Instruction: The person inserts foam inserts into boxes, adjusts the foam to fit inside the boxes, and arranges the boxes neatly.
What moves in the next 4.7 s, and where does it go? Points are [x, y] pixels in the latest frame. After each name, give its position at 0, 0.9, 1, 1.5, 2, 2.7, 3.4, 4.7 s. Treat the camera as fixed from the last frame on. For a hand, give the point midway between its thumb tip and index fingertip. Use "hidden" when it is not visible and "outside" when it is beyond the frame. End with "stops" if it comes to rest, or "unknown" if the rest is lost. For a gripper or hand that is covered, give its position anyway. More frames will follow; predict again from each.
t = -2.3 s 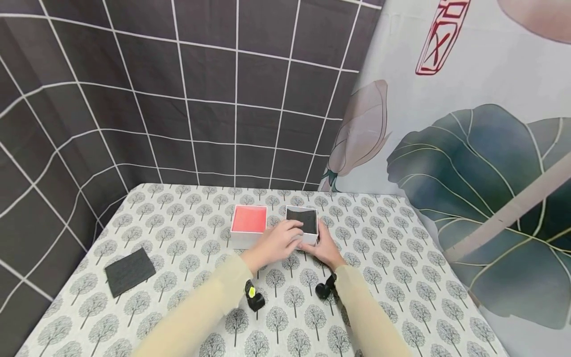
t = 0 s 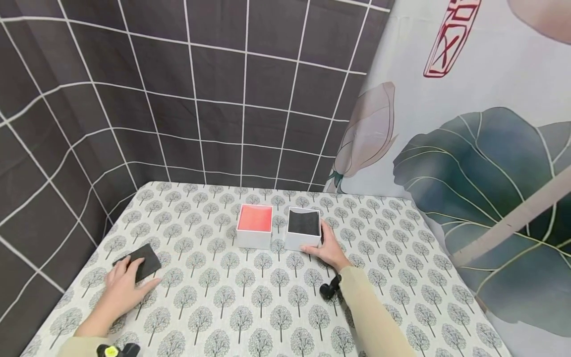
black square foam sheet: [138, 264] [147, 261] [148, 261] [149, 263] [154, 258] [172, 249] [206, 242] [262, 233]
left hand: [151, 268] [150, 262] [150, 263] [152, 265] [156, 262] [175, 252] [208, 248] [265, 240]

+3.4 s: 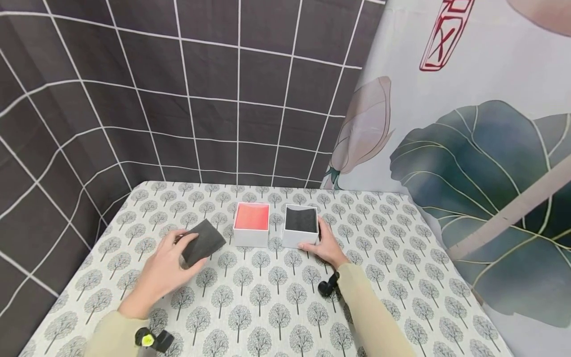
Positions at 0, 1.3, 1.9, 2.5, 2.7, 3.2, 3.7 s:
black square foam sheet: [202, 243] [258, 232] [285, 221] [301, 215] stops
left hand: [204, 248] [262, 239] [288, 226] [305, 223] stops

